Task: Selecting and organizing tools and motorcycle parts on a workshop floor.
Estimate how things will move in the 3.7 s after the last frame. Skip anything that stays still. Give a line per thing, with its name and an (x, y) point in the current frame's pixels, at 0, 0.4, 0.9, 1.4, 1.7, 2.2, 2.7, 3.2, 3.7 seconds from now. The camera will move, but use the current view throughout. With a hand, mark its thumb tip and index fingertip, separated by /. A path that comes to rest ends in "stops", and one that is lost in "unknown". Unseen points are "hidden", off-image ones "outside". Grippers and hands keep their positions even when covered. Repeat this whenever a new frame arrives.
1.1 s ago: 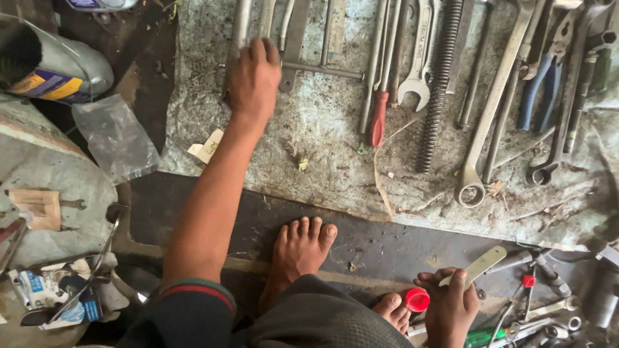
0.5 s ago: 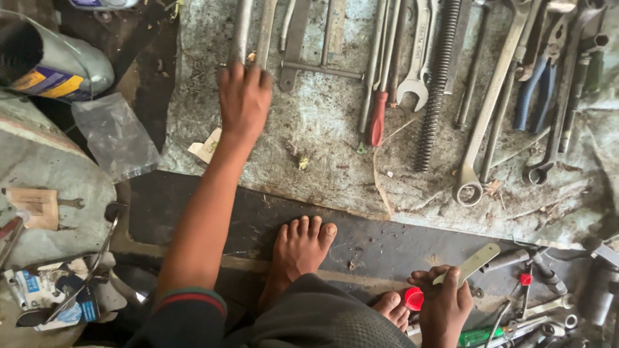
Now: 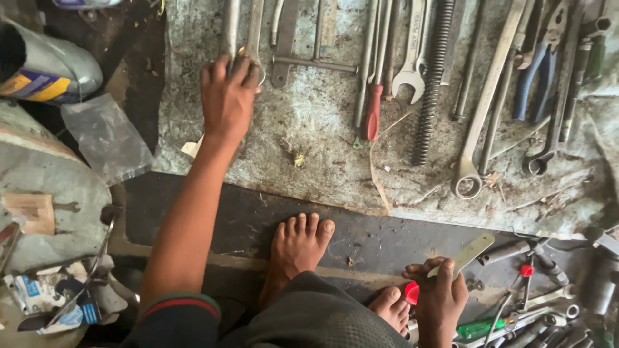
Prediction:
flat steel spanner: (462, 256) (414, 216) (349, 148) (354, 17) stops
red plastic cap: (413, 292) (413, 292) (413, 292) (413, 292) (413, 292) (413, 292) (432, 290) (426, 281) hidden
short dark metal rod: hidden (447, 277) (447, 277) (447, 277) (447, 277) (447, 277) (447, 277) (441, 267) (426, 238)
left hand: (251, 81)/(253, 71) (371, 190)/(369, 186) (350, 145)/(348, 142) (331, 74)/(320, 60) (350, 98)/(347, 89) (433, 180)/(435, 174) (426, 221)/(428, 213) (424, 250)/(424, 236) (416, 259)/(416, 256)
right hand: (451, 262)/(431, 264) (404, 230)/(391, 228) (400, 245)/(381, 235) (409, 252)/(393, 238) (456, 280)/(450, 271) (449, 316)/(460, 316) (437, 293)/(451, 294) (437, 266)/(449, 279) (443, 250)/(444, 242)

